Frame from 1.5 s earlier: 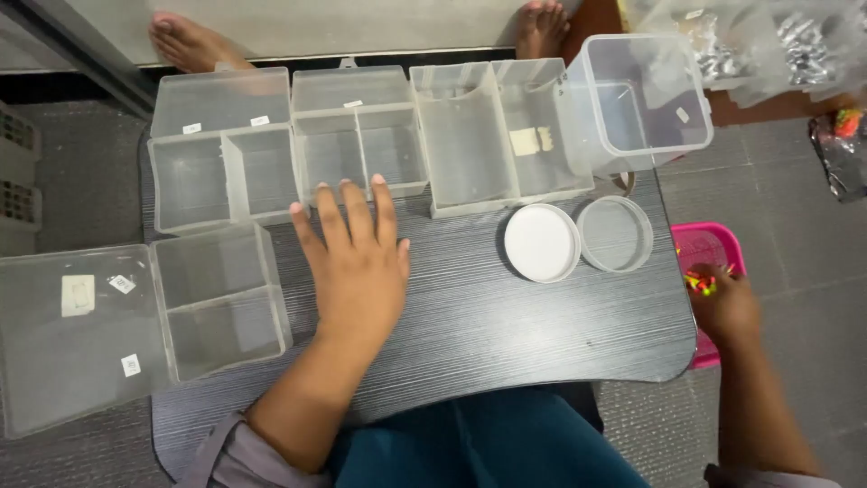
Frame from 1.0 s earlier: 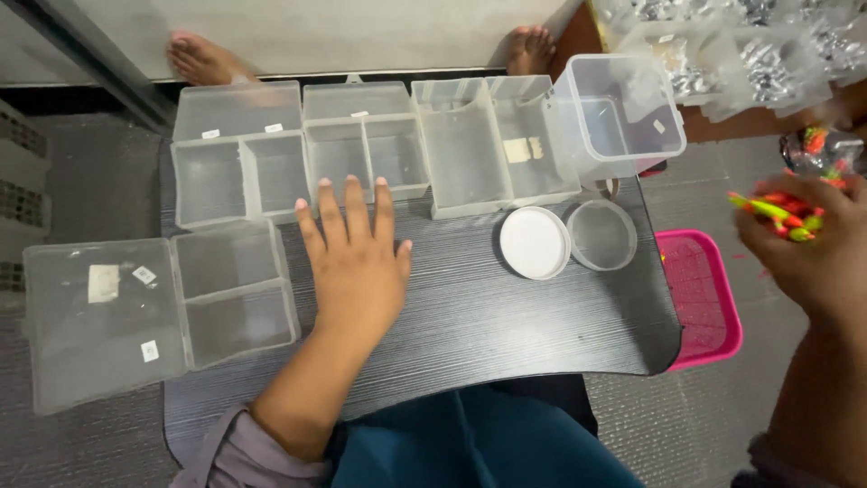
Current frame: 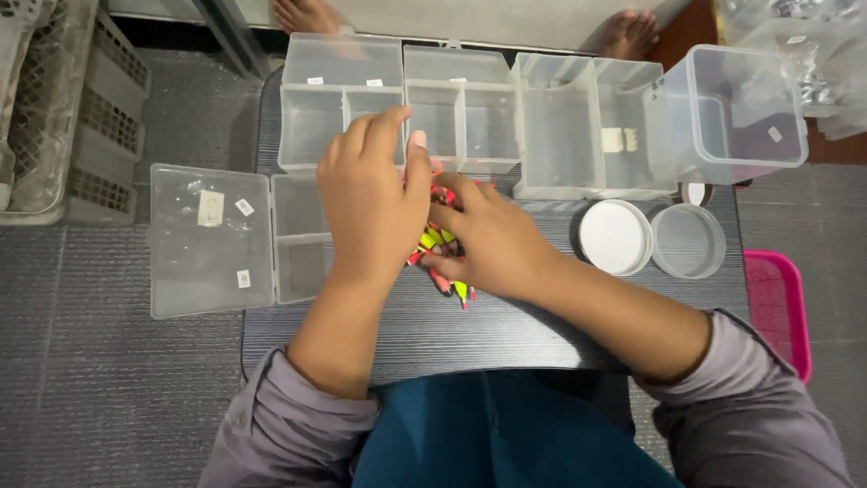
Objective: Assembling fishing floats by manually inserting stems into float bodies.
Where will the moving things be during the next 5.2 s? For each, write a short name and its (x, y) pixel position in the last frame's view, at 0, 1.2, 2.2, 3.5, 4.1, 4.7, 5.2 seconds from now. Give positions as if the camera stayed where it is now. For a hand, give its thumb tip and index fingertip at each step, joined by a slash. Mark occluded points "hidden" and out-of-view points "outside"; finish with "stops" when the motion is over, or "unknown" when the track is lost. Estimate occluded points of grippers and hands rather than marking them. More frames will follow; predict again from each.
handful of colorful fishing floats: hidden hidden hidden outside (453, 225) hidden hidden
left hand: (418, 141)/(410, 114) (535, 363)/(560, 334) (539, 348)/(558, 324) (541, 350)/(557, 325) (538, 354)/(566, 325) (536, 357)/(566, 319) (534, 357)/(559, 323)
right hand: (428, 264)/(432, 216) (749, 329)/(754, 320) (746, 326)/(746, 330) (768, 262)/(817, 196) (451, 263)/(433, 219) (841, 258)/(825, 254) (758, 306)/(764, 298)

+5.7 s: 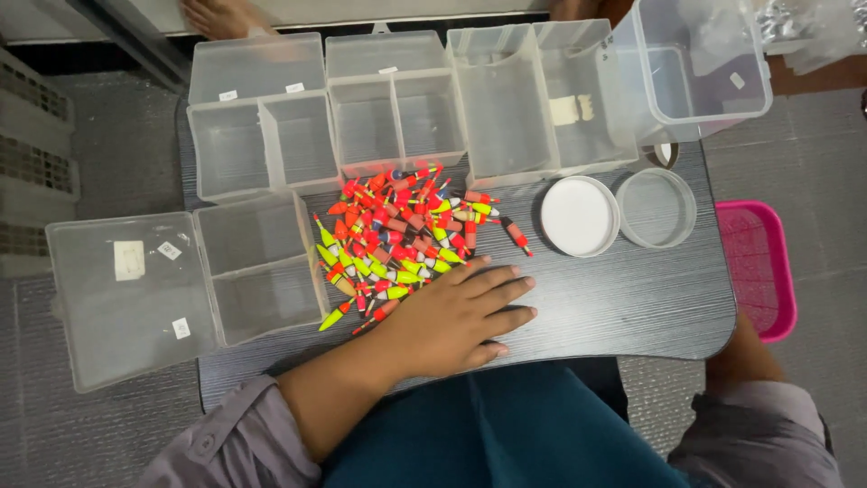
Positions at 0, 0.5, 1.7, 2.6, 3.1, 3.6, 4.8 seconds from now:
handful of colorful fishing floats: hidden (746, 280) (576, 186) (421, 227) hidden hidden hidden
left hand: (504, 352)/(529, 314) (503, 351)/(530, 308) (501, 352)/(528, 309) (507, 346)/(528, 317) (445, 360)/(441, 318) (299, 347)/(282, 324) (471, 229)/(455, 234)
right hand: (720, 255)/(730, 251) (729, 265)/(736, 257) (566, 234)/(550, 177) (494, 227)/(477, 212) (468, 369)/(453, 363) (438, 334)/(408, 323) (489, 230)/(483, 212)

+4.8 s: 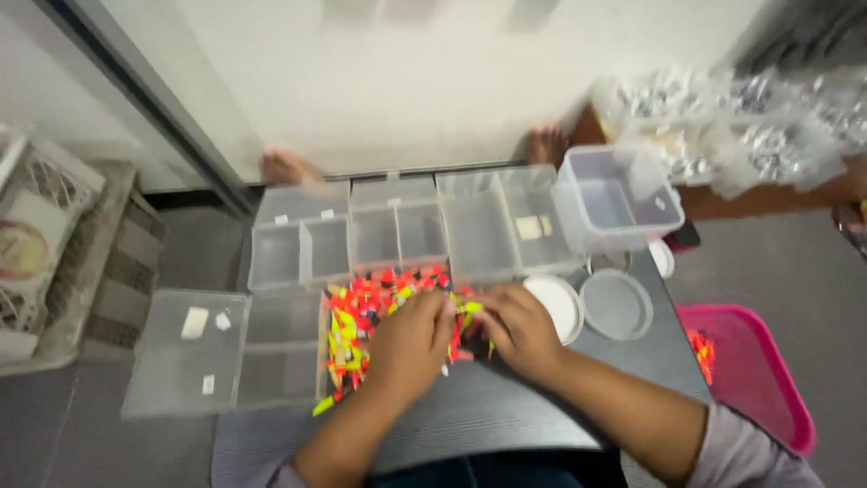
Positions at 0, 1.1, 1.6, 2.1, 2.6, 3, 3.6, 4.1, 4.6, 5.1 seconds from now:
yellow float with white tip: (469, 308) (472, 309) (472, 313) (471, 314) (471, 308) (472, 309) (470, 305) (474, 309) (545, 230) (535, 222)
left hand: (454, 304)/(445, 311) (461, 315)/(456, 307) (459, 315)/(456, 305) (460, 321)/(459, 311) (458, 315)/(455, 307) (458, 315)/(455, 306) (452, 317)/(454, 304) (459, 317)/(454, 309) (445, 308)/(450, 293) (457, 321)/(458, 306)
right hand: (475, 310)/(470, 294) (470, 318)/(476, 300) (468, 324)/(472, 302) (480, 311)/(477, 311) (476, 316)/(475, 300) (471, 321)/(477, 295) (476, 317)/(481, 296) (474, 318)/(477, 299) (550, 253)/(561, 238) (495, 342)/(500, 329)

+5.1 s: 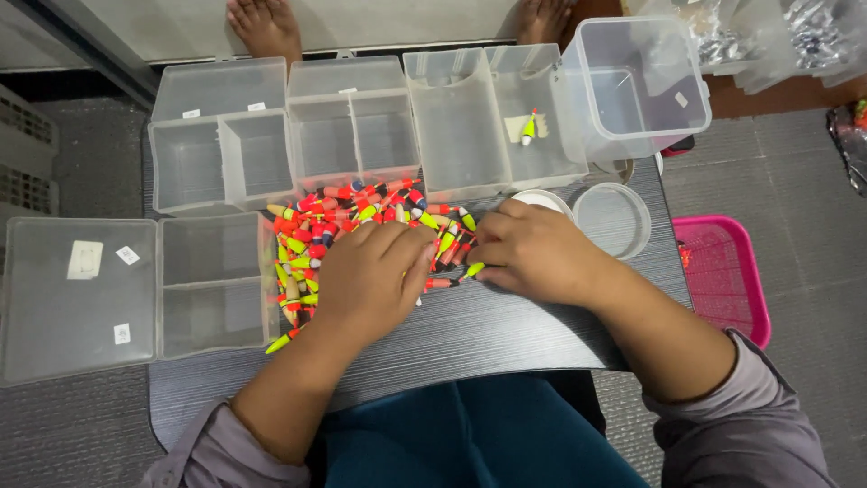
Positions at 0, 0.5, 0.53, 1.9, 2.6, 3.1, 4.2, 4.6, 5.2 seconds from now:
yellow float with white tip: (473, 271) (458, 248) stops
right hand: (473, 275)/(479, 259) (463, 256)/(460, 236) (465, 253)/(461, 235) (467, 247)/(473, 242) (464, 247)/(467, 234) stops

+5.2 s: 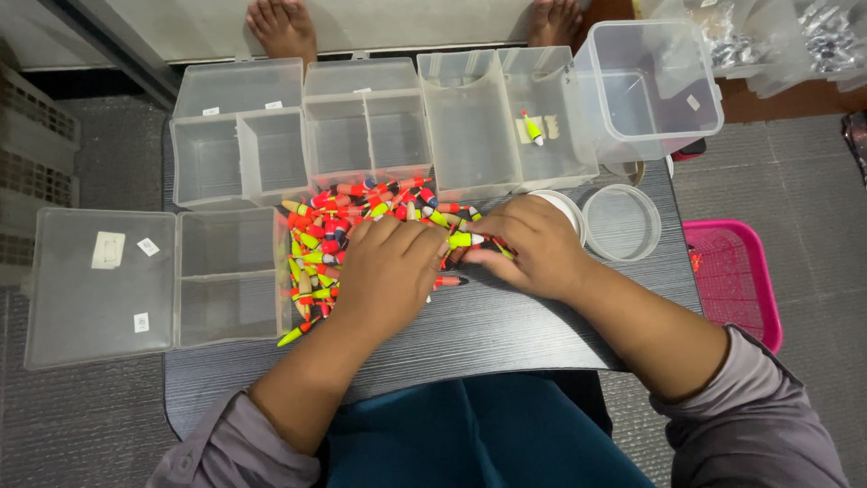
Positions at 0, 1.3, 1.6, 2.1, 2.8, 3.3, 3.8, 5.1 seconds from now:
yellow float with white tip: (463, 240) (553, 128) (538, 110) stops
left hand: (446, 248)/(445, 236) (448, 242)/(452, 205) (446, 242)/(453, 213) (449, 249)/(457, 220) (458, 256)/(451, 238) (456, 253)/(450, 235) (453, 248)/(450, 230) (455, 248)/(453, 226)
right hand: (470, 249)/(474, 229) (559, 151)/(571, 138) (512, 219)/(514, 207) (467, 262)/(475, 245) (475, 247)/(475, 238) (475, 247)/(479, 241) (476, 242)/(477, 234) (478, 240)/(475, 232)

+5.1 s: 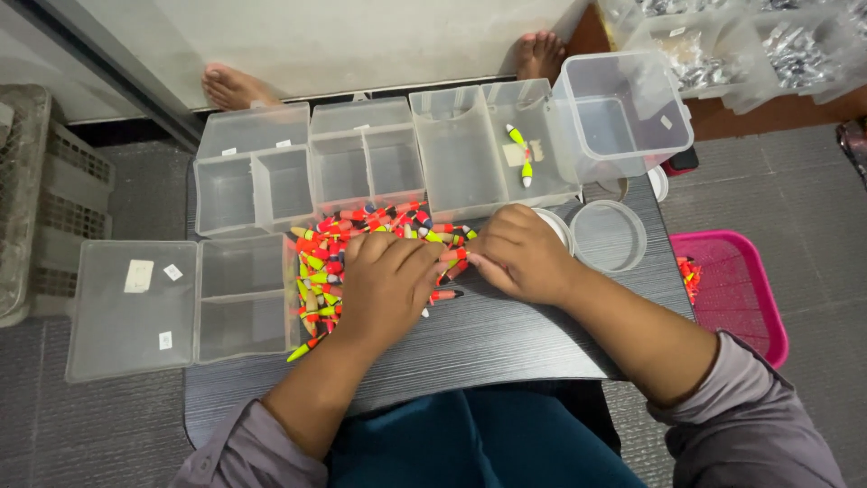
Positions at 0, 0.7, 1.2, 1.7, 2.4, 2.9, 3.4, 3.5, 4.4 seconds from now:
orange float with black tip: (455, 253) (449, 255) (445, 260) (423, 226) (392, 177) stops
left hand: (448, 266)/(446, 246) (443, 263)/(442, 243) (444, 263)/(439, 247) (400, 234)/(391, 223) (451, 265)/(443, 237) (446, 258)/(439, 241) (447, 257)/(439, 234) (446, 255)/(440, 237) (449, 260)/(447, 236)
right hand: (469, 257)/(467, 250) (469, 257)/(466, 248) (471, 256)/(462, 246) (461, 256)/(463, 245) (458, 263)/(458, 247) (467, 244)/(457, 235) (469, 251)/(468, 242) stops

